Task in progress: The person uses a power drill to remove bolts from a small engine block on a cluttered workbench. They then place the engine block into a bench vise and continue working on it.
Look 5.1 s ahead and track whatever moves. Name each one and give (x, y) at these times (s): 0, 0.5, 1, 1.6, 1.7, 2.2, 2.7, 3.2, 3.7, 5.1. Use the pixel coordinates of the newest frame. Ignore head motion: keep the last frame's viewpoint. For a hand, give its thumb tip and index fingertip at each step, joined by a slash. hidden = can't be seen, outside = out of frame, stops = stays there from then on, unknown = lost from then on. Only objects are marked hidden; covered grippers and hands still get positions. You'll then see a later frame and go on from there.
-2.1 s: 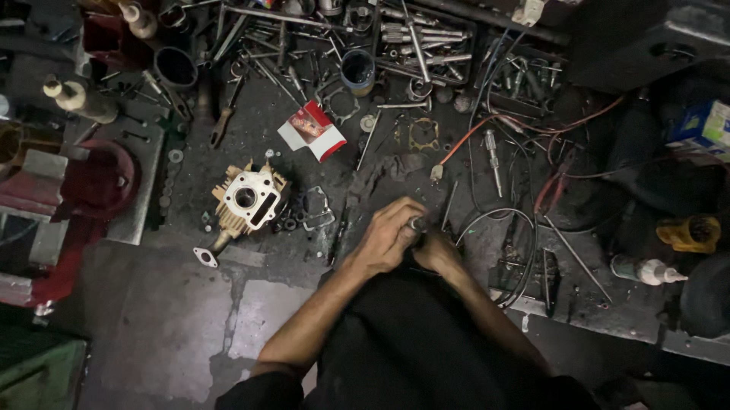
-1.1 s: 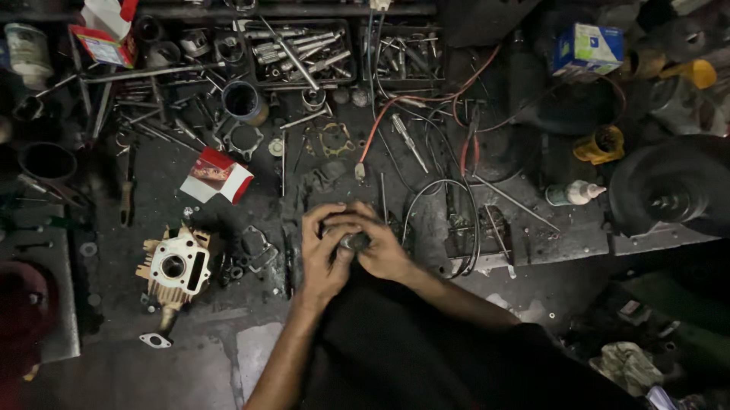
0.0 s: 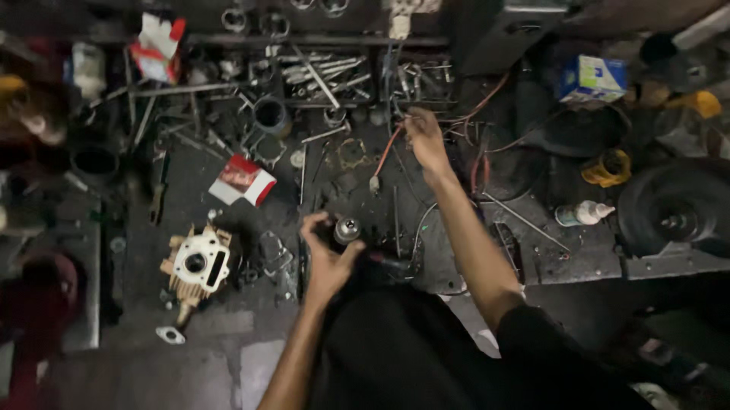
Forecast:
dark power drill: (360, 251) (360, 241) (352, 244) (348, 241) (348, 240) (345, 250) (351, 256) (352, 257) (358, 262) (359, 261)
steel cutter bit: (76, 181) (76, 181) (69, 179) (62, 177) (86, 184) (257, 231) (341, 220) (346, 228) (353, 231) (348, 225)
left hand: (359, 235)/(322, 209) (361, 244)/(323, 208) (83, 195)/(53, 191) (78, 166)/(60, 187) (84, 166)/(61, 190) (265, 244)/(251, 223) (343, 230)/(342, 212) (342, 239)/(343, 223) (347, 241)/(347, 226) (350, 238)/(347, 226)
right hand: (409, 118)/(407, 111) (375, 222)/(364, 201) (343, 253)/(338, 223) (336, 252)/(335, 221) (334, 252)/(333, 222) (337, 261)/(337, 229) (340, 260)/(346, 219) (360, 265)/(359, 239) (367, 269)/(361, 243) (366, 269)/(356, 241)

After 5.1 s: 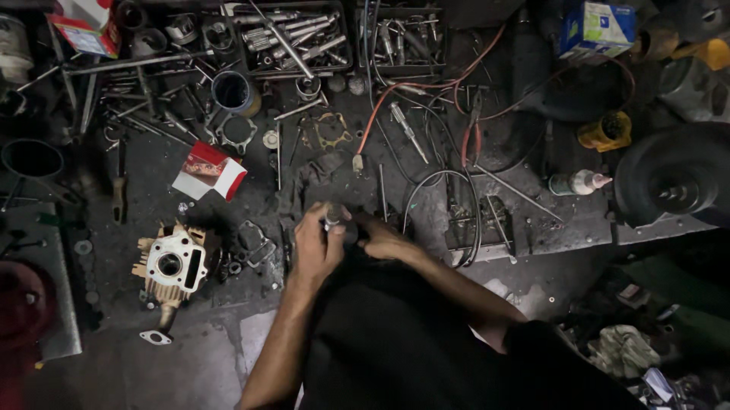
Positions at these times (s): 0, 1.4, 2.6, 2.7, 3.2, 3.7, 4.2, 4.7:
dark power drill: (351, 239) (361, 253) (356, 227) (357, 229) (356, 242) (355, 248) (343, 260) (350, 249)
steel cutter bit: (334, 214) (342, 247) (353, 192) (352, 200) (351, 206) (341, 239) (329, 261) (327, 256)
thin steel chuck key: hidden hidden (401, 191) (393, 203) (371, 203) (362, 229) (352, 255) (356, 243)
left hand: (339, 220)/(335, 207) (352, 226)/(345, 243) (356, 227)/(346, 190) (356, 233)/(343, 196) (350, 234)/(342, 202) (370, 234)/(338, 212) (364, 253)/(335, 235) (358, 254)/(329, 237)
right hand: (359, 243)/(348, 214) (285, 168)/(275, 150) (395, 200)/(389, 190) (384, 211)/(381, 198) (370, 217)/(364, 193) (352, 215)/(343, 189) (322, 178)/(313, 158) (367, 198)/(364, 183)

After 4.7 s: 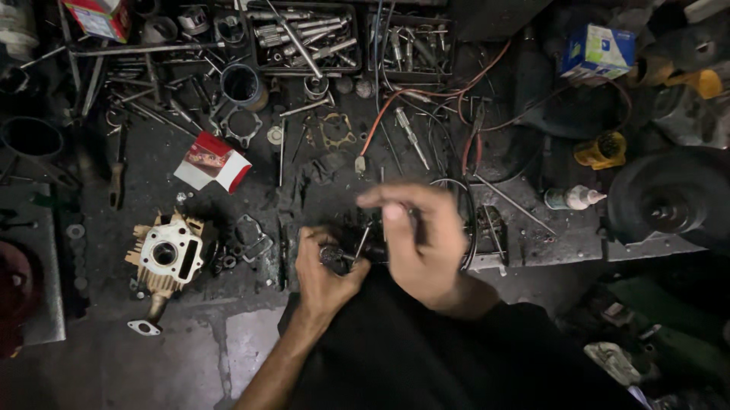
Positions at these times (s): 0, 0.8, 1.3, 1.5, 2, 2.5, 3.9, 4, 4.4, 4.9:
steel cutter bit: (331, 256) (329, 236) (329, 223) (329, 219) (330, 216) (337, 219) (346, 222) (341, 223) (341, 220) (342, 216)
thin steel chuck key: (360, 245) (353, 258) (363, 241) (357, 245) (360, 243) (368, 238) (356, 251) (345, 251) stops
long steel reamer: (411, 134) (411, 134) (411, 134) (411, 134) (441, 110) (433, 191) (379, 251) (415, 250) (403, 273) (390, 262)
left hand: (362, 256)/(333, 237) (361, 267)/(342, 227) (352, 237)/(333, 211) (344, 237)/(334, 213) (348, 233)/(334, 209) (355, 240)/(338, 208) (350, 234)/(339, 210) (349, 234)/(336, 210) (347, 231)/(334, 205) (350, 234)/(339, 210)
right hand: (377, 199)/(375, 184) (338, 187)/(334, 173) (362, 174)/(363, 165) (403, 150)/(420, 133) (432, 135)/(428, 133) (428, 203)/(419, 203) (404, 270)/(406, 273) (405, 264)/(409, 271) (404, 260)/(401, 256) (414, 269)/(411, 268)

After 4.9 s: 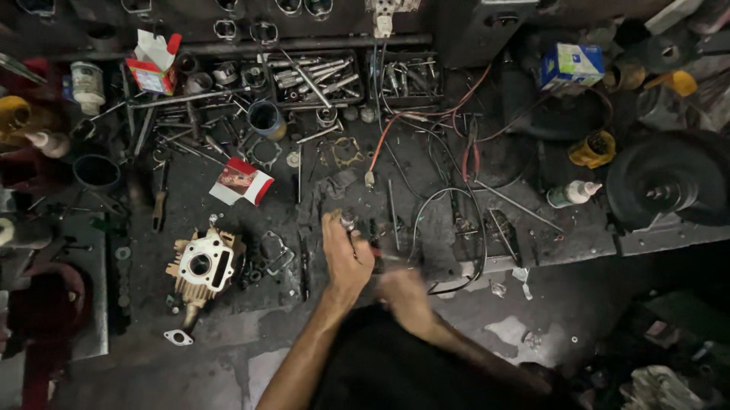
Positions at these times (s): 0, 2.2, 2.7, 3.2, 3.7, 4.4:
dark power drill: (370, 248) hidden hidden (331, 222) (338, 244) (327, 252)
steel cutter bit: (348, 219) hidden hidden (300, 178) (316, 207) (297, 228)
thin steel chuck key: (352, 245) hidden hidden hidden hidden (320, 243)
long steel reamer: (394, 262) hidden hidden (404, 171) (387, 224) (399, 189)
left hand: (355, 234)/(346, 213) (326, 194)/(306, 179) (331, 189)/(311, 172) (319, 204)/(295, 177) (324, 218)/(307, 196) (308, 235)/(294, 214)
right hand: (418, 275)/(416, 274) (247, 245)/(255, 242) (249, 209)/(261, 206) (405, 196)/(409, 201) (379, 238)/(377, 246) (384, 211)/(396, 187)

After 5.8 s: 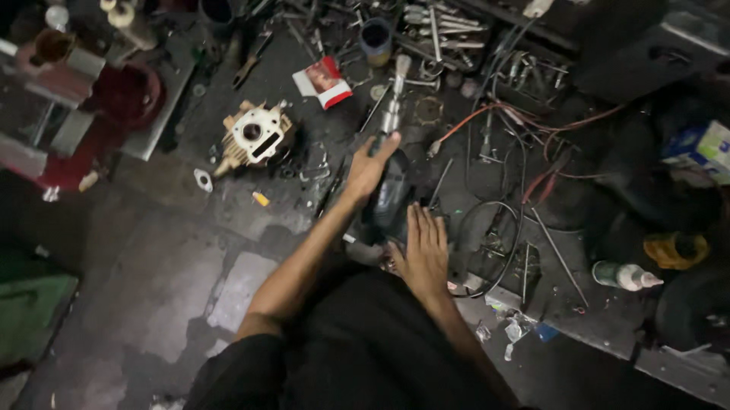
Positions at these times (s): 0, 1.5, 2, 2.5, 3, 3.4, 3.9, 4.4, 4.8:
dark power drill: (389, 188) (372, 196) (337, 171) (184, 74) (149, 107) (249, 126) (209, 77) (117, 147) (233, 137)
finned engine cylinder head: (255, 133) (255, 133) (244, 158) (248, 158) (241, 166) (242, 161) (246, 156) stops
steel cutter bit: (400, 75) (279, 169) (261, 165) (240, 159) (213, 150) (185, 141) (184, 136) (178, 133) (173, 131)
left hand: (394, 140)/(372, 138) (150, 117)/(165, 115) (155, 120)/(185, 139) (152, 125)/(182, 140) (143, 130)/(180, 141) (143, 136)/(172, 149) (147, 148)/(174, 160) (144, 152)/(170, 163) (156, 156)/(179, 168)
right hand: (393, 241)/(412, 206) (391, 230)/(390, 193) (369, 197)/(351, 145) (206, 44)/(199, 59) (168, 79)/(176, 87) (280, 145)/(249, 110) (252, 66)/(236, 63) (144, 122)/(150, 112) (274, 137)/(226, 105)

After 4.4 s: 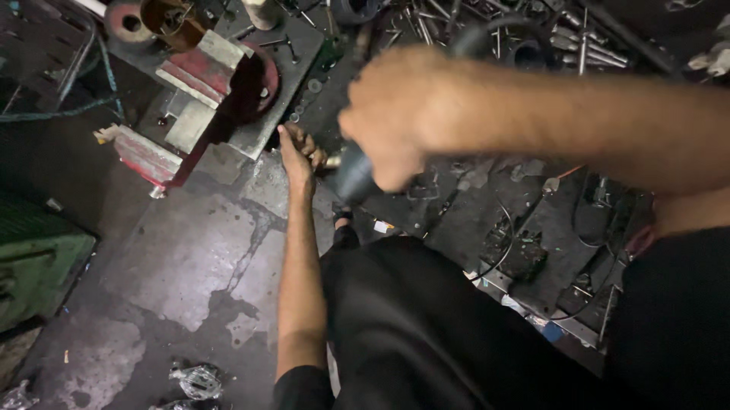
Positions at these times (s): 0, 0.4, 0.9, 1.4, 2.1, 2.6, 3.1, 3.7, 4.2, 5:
dark power drill: (358, 171) (464, 182) (468, 205) (474, 69) (396, 187) (474, 198) (463, 77) (378, 174) (479, 192) (382, 119)
finned engine cylinder head: (383, 154) (383, 153) (387, 143) (388, 145) (380, 148) (389, 149) (386, 152) (362, 150) (384, 151) (393, 162)
left hand: (277, 124)/(298, 140) (288, 130)/(305, 147) (295, 145)/(313, 162) (295, 145)/(320, 156) (298, 137)/(319, 139) (322, 136)/(320, 127) (320, 135)/(324, 129) (291, 131)/(312, 124) (299, 128)/(324, 133) (302, 128)/(315, 133)
right hand: (410, 160)/(396, 138) (523, 203)/(462, 143) (496, 252)/(494, 188) (544, 69)/(530, 37) (452, 174)/(421, 145) (514, 234)/(489, 163) (539, 81)/(512, 68) (425, 171)/(401, 139) (519, 234)/(494, 170) (429, 102)/(410, 89)

